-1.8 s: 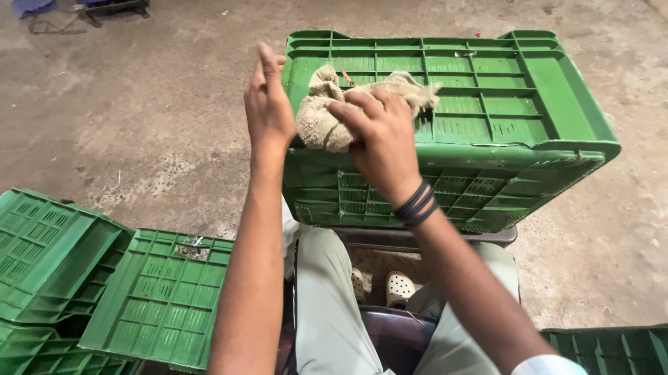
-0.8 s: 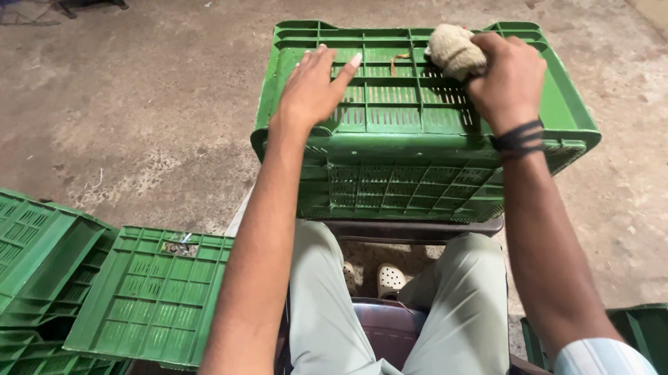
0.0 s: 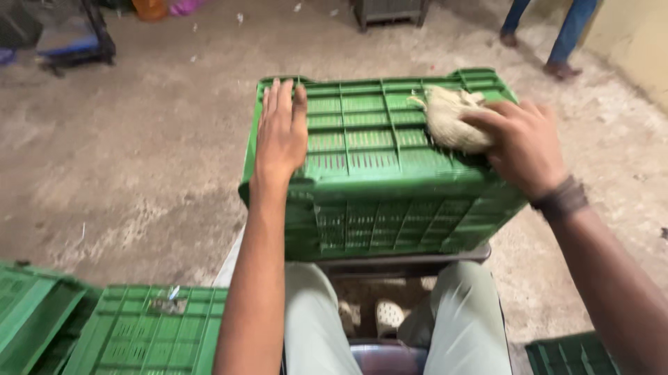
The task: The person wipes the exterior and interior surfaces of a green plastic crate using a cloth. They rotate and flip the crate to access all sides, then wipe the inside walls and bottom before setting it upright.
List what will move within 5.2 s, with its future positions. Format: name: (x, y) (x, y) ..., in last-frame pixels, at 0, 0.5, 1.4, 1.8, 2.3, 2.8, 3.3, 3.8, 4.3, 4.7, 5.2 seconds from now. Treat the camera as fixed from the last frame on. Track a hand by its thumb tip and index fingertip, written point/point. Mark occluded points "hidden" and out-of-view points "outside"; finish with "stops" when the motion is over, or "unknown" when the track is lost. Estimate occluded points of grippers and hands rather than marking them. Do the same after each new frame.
green plastic crate: (384, 167) (395, 163) (391, 157) (396, 160) (392, 163) (383, 166) (396, 165) (393, 163) (396, 166) (401, 168) (405, 166)
beige wiping cloth: (455, 119) (495, 102) (466, 89) (395, 60) (351, 79) (435, 73) (288, 83) (323, 115) (273, 104) (315, 142) (458, 143)
left hand: (302, 91)/(289, 81) (319, 92)/(312, 87) (351, 139)/(337, 114) (352, 140)/(336, 117) (318, 123)/(316, 110) (312, 104)/(298, 97) (234, 87)/(200, 76) (236, 100)/(224, 72) (210, 100)/(208, 88) (222, 97)/(231, 83) (308, 96)/(301, 99)
right hand: (486, 135)/(462, 114) (527, 114)/(503, 88) (488, 98)/(475, 75) (356, 73)/(358, 64) (373, 90)/(355, 77) (441, 77)/(441, 57) (247, 100)/(254, 94) (282, 149)/(271, 141) (291, 118)/(265, 112) (334, 167)/(305, 155) (494, 174)/(469, 153)

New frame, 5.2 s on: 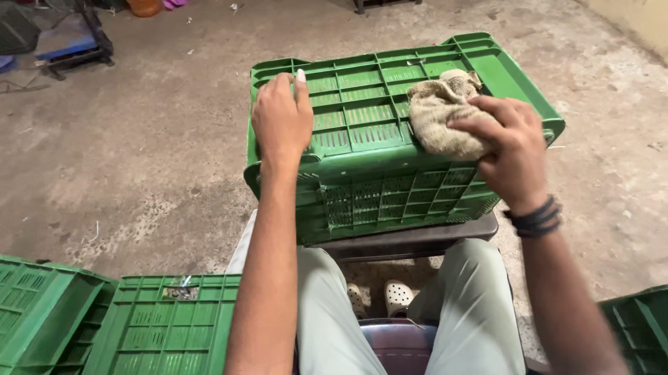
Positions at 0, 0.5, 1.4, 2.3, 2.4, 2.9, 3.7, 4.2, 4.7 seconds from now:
green plastic crate: (397, 141) (393, 143) (384, 143) stops
beige wiping cloth: (447, 115) (346, 130) (461, 61) (406, 69) (375, 76) (359, 72) (290, 52) (473, 58) (468, 93)
left hand: (298, 74)/(292, 78) (296, 83)/(290, 92) (304, 111)/(302, 93) (299, 80)/(288, 78) (288, 72)/(271, 66) (272, 66)/(262, 61) (274, 69)/(257, 48) (275, 64)/(264, 56) (283, 63)/(254, 44)
right hand: (482, 144)/(457, 123) (349, 155)/(337, 146) (486, 60)/(473, 41) (375, 51)/(389, 54) (321, 76)/(329, 77) (385, 83)/(359, 78) (272, 93)/(261, 78) (498, 83)/(479, 63) (435, 130)/(420, 113)

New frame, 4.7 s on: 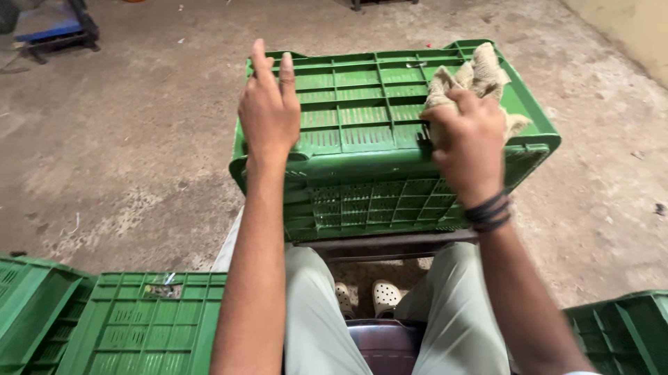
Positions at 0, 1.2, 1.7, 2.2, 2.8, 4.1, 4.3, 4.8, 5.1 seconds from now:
green plastic crate: (388, 143) (394, 143) (381, 142) (396, 138) (396, 145) (374, 129) (381, 130) (396, 140) (395, 131)
beige wiping cloth: (475, 96) (281, 133) (292, 71) (314, 69) (302, 116) (302, 71) (304, 84) (286, 85) (310, 71)
left hand: (286, 61)/(256, 40) (196, 72)/(228, 47) (213, 70)/(238, 46) (238, 73)/(246, 56) (209, 81)/(232, 57) (182, 88)/(197, 51) (170, 90)/(188, 56) (167, 90)/(188, 65) (165, 88)/(189, 64)
right hand: (440, 133)/(426, 115) (276, 160)/(261, 130) (267, 83)/(255, 71) (277, 87)/(276, 73) (286, 135)/(282, 128) (242, 65)/(237, 58) (237, 90)/(239, 82) (250, 85)/(240, 76) (252, 73)/(244, 69)

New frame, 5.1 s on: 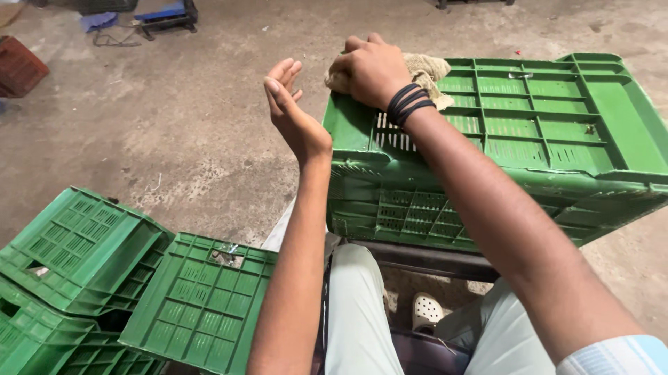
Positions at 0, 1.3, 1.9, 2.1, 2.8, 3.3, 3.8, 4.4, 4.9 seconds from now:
green plastic crate: (493, 154) (506, 166) (507, 169) (493, 172) (490, 172) (479, 169) (480, 164) (501, 163) (489, 163)
beige wiping cloth: (402, 78) (557, 124) (515, 103) (584, 111) (399, 85) (523, 90) (635, 137) (468, 116) (569, 169)
left hand: (271, 85)/(291, 62) (378, 86)/(367, 90) (368, 97)/(370, 93) (364, 94)/(366, 89) (372, 86)/(350, 66) (428, 95)/(422, 69) (428, 102)/(413, 79) (402, 53)/(377, 33) (404, 69)/(380, 52)
right hand: (343, 74)/(336, 70) (514, 132)/(511, 116) (508, 91)/(501, 78) (630, 104)/(586, 88) (367, 88)/(359, 70) (531, 71)/(504, 51) outside/(651, 129) (414, 107)/(406, 86) (597, 215)/(584, 179)

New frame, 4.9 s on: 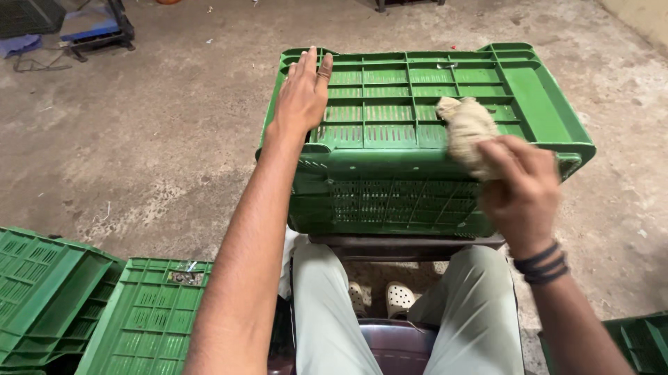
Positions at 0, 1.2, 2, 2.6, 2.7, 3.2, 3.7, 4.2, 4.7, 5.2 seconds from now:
green plastic crate: (420, 142) (420, 139) (425, 142) (410, 127) (402, 143) (418, 152) (423, 150) (429, 123) (427, 145) (412, 144)
beige wiping cloth: (472, 135) (574, 212) (528, 237) (580, 197) (567, 180) (565, 171) (523, 234) (604, 159) (620, 149) (571, 136)
left hand: (329, 61)/(308, 48) (333, 62)/(309, 50) (253, 176)/(263, 167) (224, 110)/(274, 113) (242, 108)/(285, 111) (278, 125)/(308, 124) (280, 192)/(293, 181) (272, 103)/(287, 109) (305, 110)/(285, 125) (318, 110)/(293, 113)
right hand: (500, 173)/(483, 142) (583, 231)/(589, 207) (544, 220)/(542, 210) (600, 157)/(584, 150) (582, 148)/(569, 139) (590, 149)/(580, 140) (553, 204)/(543, 205) (630, 131)/(626, 115) (632, 126)/(645, 104) (566, 121)/(574, 95)

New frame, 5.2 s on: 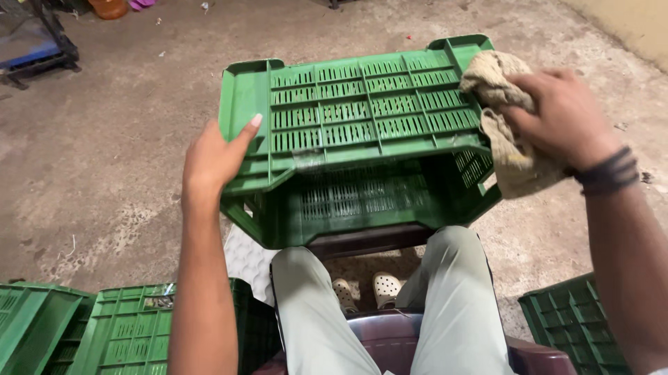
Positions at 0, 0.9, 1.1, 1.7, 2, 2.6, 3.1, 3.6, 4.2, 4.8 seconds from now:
green plastic crate: (360, 144) (371, 150) (371, 148) (367, 146) (374, 141) stops
beige wiping cloth: (509, 120) (486, 87) (499, 100) (505, 103) (488, 77) (516, 102) (489, 74) (511, 95) (401, 129) (478, 128)
left hand: (257, 121)/(236, 126) (257, 119)/(236, 119) (244, 119)/(222, 125) (238, 116)/(225, 119) (235, 114)/(227, 121) (224, 122)/(227, 121) (228, 123)/(231, 118) (228, 122)/(227, 117) (226, 112)/(226, 120) (231, 115)/(226, 122)
right hand: (502, 106)/(507, 80) (459, 67)/(457, 36) (474, 79)/(469, 57) (476, 85)/(477, 74) (460, 63)/(458, 47) (515, 101)/(514, 88) (464, 64)/(467, 46) (510, 99)/(511, 83) (341, 138)/(350, 108) (473, 132)/(485, 107)

